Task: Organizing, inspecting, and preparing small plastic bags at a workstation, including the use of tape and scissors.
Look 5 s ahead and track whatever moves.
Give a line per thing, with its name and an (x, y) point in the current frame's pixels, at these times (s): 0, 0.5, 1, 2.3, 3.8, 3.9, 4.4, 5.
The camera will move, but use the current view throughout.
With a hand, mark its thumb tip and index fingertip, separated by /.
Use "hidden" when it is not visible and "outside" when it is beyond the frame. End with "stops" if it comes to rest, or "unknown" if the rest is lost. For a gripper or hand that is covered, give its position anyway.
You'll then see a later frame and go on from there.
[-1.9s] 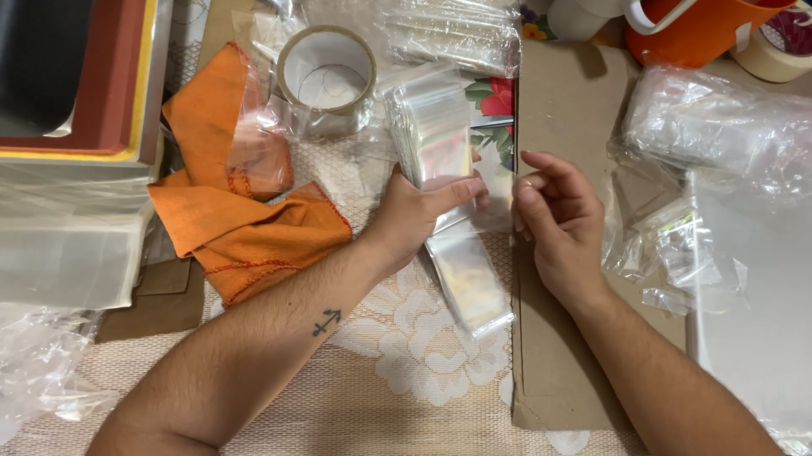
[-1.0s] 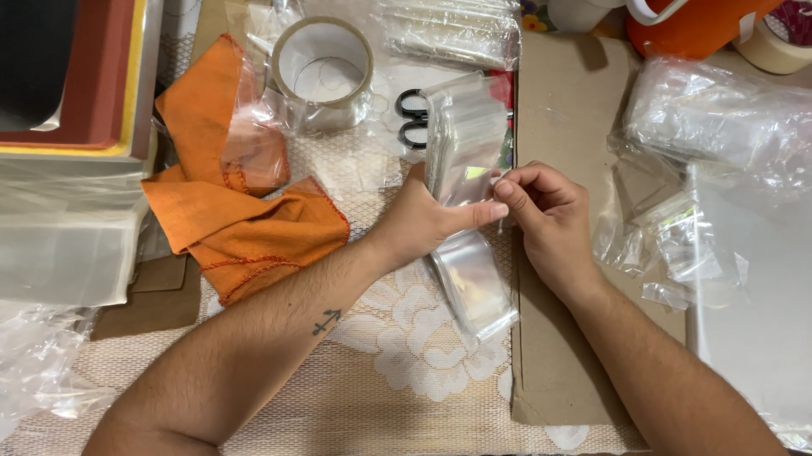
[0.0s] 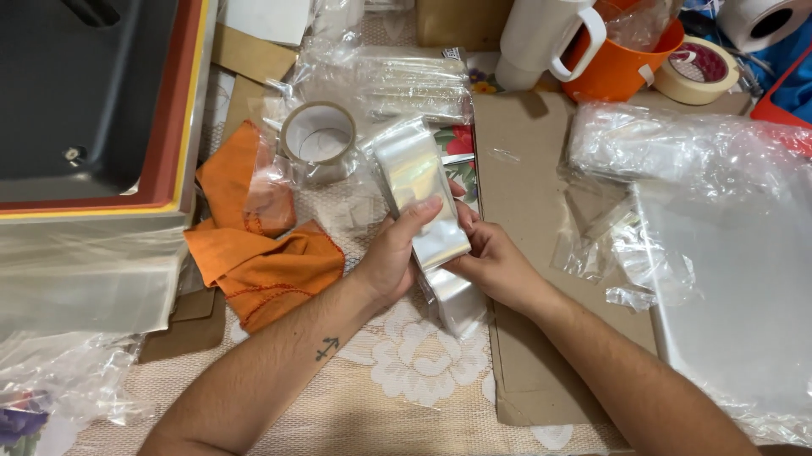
stack of long clear plastic bags: (441, 263) (442, 265) (443, 267) (742, 276) (463, 298) (457, 294) (408, 230) (388, 222)
stack of short clear plastic bags: (421, 196) (417, 197) (413, 208) (556, 220) (532, 209) stops
left hand: (437, 196)/(462, 191) (437, 201)/(453, 191) (424, 198)/(436, 178) (526, 229)/(535, 209) (468, 243)/(482, 203) (458, 235)/(474, 198) (381, 167)/(400, 139) (347, 160)/(369, 141)
right hand: (434, 259)/(433, 250) (437, 247)/(428, 247) (441, 251)/(434, 255) (752, 291)/(720, 279) (467, 293)/(458, 305) (461, 293)/(457, 307) (453, 293)/(444, 296) (456, 264)/(451, 255)

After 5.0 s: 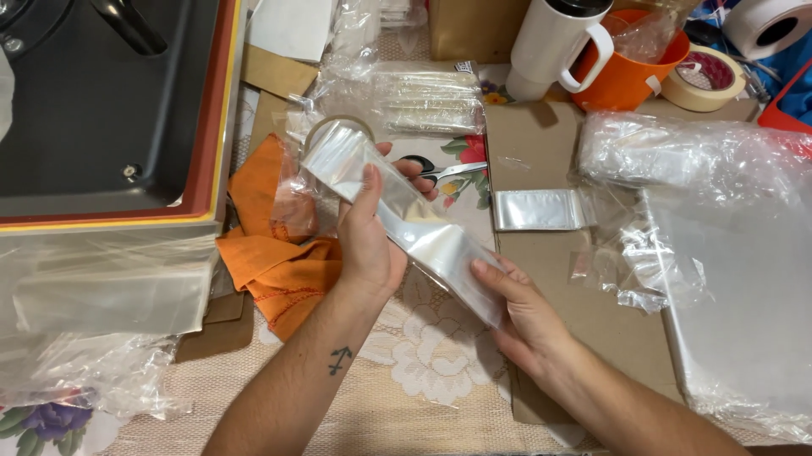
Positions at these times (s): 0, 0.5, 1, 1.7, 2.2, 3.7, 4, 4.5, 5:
stack of long clear plastic bags: (406, 223) (417, 214) (431, 266) (421, 270) (433, 272) (457, 279) (445, 262) (440, 266) (444, 271)
left hand: (369, 166)/(387, 147) (420, 170)/(454, 165) (427, 195)/(426, 164) (405, 278)/(403, 244) (402, 273)/(400, 265) (461, 268)/(406, 204) (461, 278)/(453, 245) (454, 270)/(474, 274) (456, 284)/(460, 273)
right hand: (470, 262)/(465, 254) (431, 254)/(448, 255) (431, 275)/(437, 293) (455, 301)/(464, 275) (478, 320)/(490, 298) (479, 242)/(459, 228) (471, 218)/(452, 203) (472, 229)/(446, 210) (446, 234)/(451, 207)

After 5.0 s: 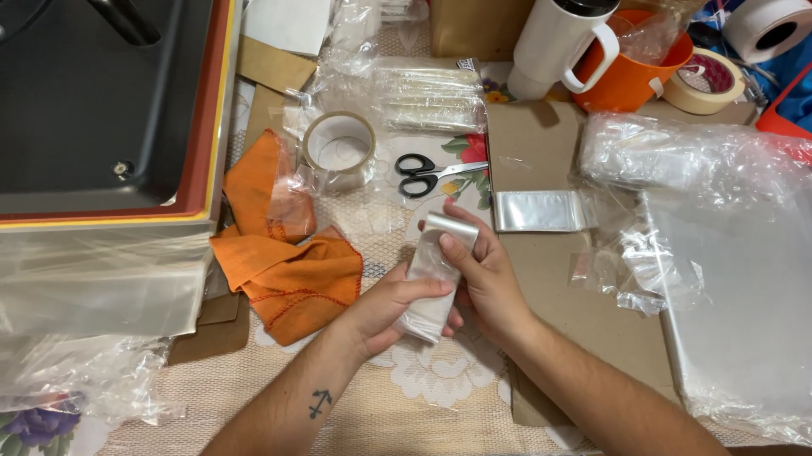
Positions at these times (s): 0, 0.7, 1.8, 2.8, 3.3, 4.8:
stack of long clear plastic bags: (438, 272) (463, 255) (508, 234) (504, 254) (524, 239) (461, 320)
clear plastic wrapping sheet: (362, 196) (362, 196) (361, 197) (387, 169) (405, 241) (375, 256)
left hand: (451, 285)/(454, 274) (435, 257)/(439, 251) (341, 199)/(347, 190) (331, 92)/(335, 84) (406, 312)/(420, 310) (415, 296)/(405, 310)
right hand: (441, 236)/(445, 208) (444, 243)/(457, 208) (521, 229)/(509, 227) (515, 249)/(496, 238) (533, 231)/(505, 218) (465, 308)/(457, 312)

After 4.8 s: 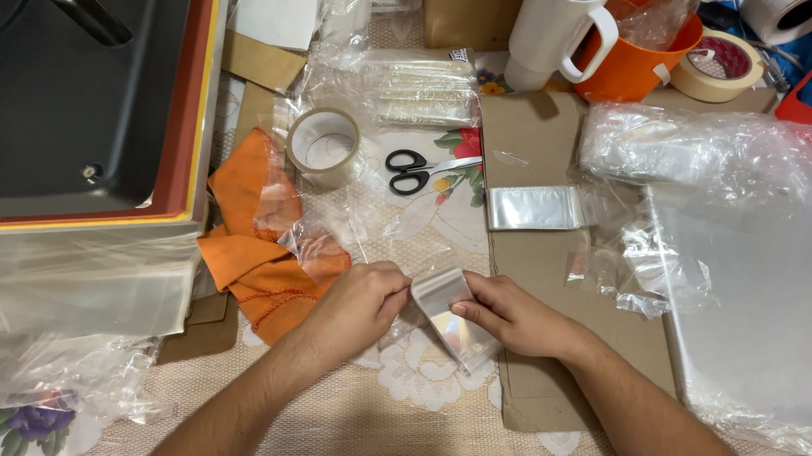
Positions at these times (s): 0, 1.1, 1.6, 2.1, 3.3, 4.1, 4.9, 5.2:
stack of long clear plastic bags: (454, 318) (462, 304) (452, 322) (461, 300) (454, 302) (456, 318) (411, 290) (428, 288)
clear plastic wrapping sheet: (362, 253) (430, 231) (434, 212) (399, 198) (422, 202) (443, 198) stops
left hand: (408, 293)/(398, 307) (436, 288)/(459, 260) (402, 305)/(470, 258) (404, 277)/(426, 254) (421, 291)/(430, 233) (398, 270)/(406, 239) (396, 257)/(387, 243) (421, 273)/(394, 253)
right hand: (458, 306)/(450, 310) (458, 279)/(436, 268) (448, 291)/(435, 280) (462, 284)/(443, 273) (457, 283)/(441, 262) (460, 310)/(446, 300) (430, 332)/(413, 292) (432, 313)/(417, 300)

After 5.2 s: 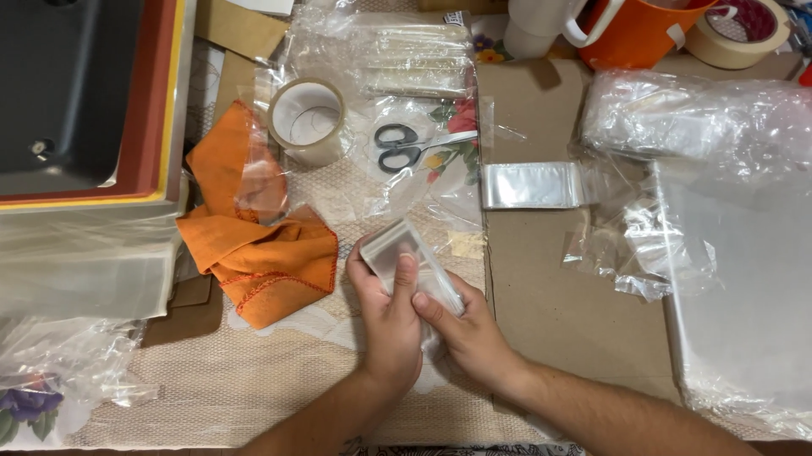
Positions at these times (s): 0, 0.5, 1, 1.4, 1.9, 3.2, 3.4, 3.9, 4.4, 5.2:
stack of long clear plastic bags: (412, 272) (421, 268) (442, 294) (427, 288) (449, 282) (420, 313) (415, 329) (420, 296) (416, 317) (452, 284)
clear plastic wrapping sheet: (429, 177) (429, 177) (429, 177) (430, 172) (434, 178) (408, 186) (405, 188) (428, 201) (417, 196) (407, 184)
left hand: (404, 257)/(378, 235) (403, 256)/(398, 234) (433, 271)/(424, 247) (405, 230)/(427, 201) (390, 265)/(410, 235) (404, 255)/(413, 254) (411, 266)/(434, 251) (404, 260)/(425, 255) (409, 255)/(422, 240) (438, 254)/(479, 228)
right hand: (416, 298)/(402, 284) (419, 305)/(416, 299) (418, 286)/(404, 288) (447, 298)/(414, 261) (465, 280)/(431, 241) (455, 296)/(410, 279) (443, 316)/(402, 300) (452, 294)/(418, 266) (448, 305)/(408, 287) (438, 257)/(425, 254)

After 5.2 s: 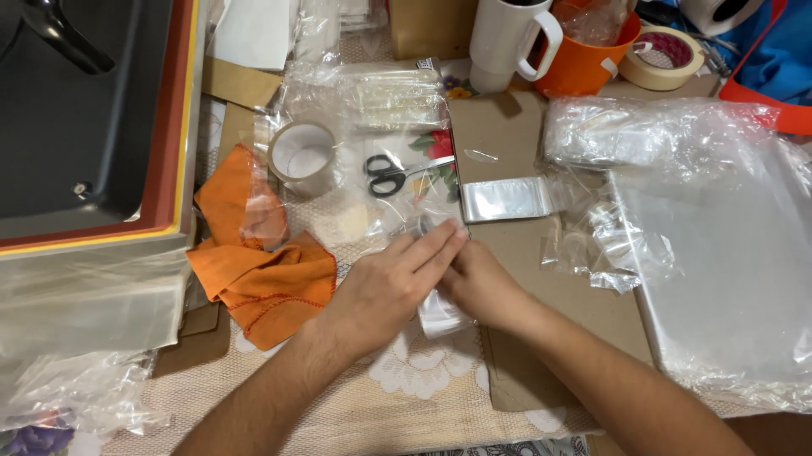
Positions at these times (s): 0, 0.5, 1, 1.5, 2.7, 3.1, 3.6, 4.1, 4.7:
stack of long clear plastic bags: (441, 291) (413, 237) (394, 226) (416, 222) (382, 209) (377, 207) (385, 244) (371, 228) (355, 194)
clear plastic wrapping sheet: (393, 203) (349, 172) (349, 194) (367, 149) (400, 202) (432, 222) (448, 252) (392, 243) (387, 128)
left hand: (426, 261)/(459, 235) (373, 266)/(417, 214) (395, 276)/(439, 250) (379, 281)/(428, 237) (422, 287)/(478, 261) (464, 328)/(516, 301) (361, 253)/(395, 244) (374, 253)/(384, 243) (372, 219)/(367, 188)
right hand: (427, 268)/(415, 266) (402, 201)/(383, 193) (399, 248)/(388, 238) (413, 199)/(388, 193) (373, 172)/(347, 189) (394, 179)/(360, 162) (339, 234)/(380, 216) (369, 241)/(379, 227) (403, 152)/(431, 88)

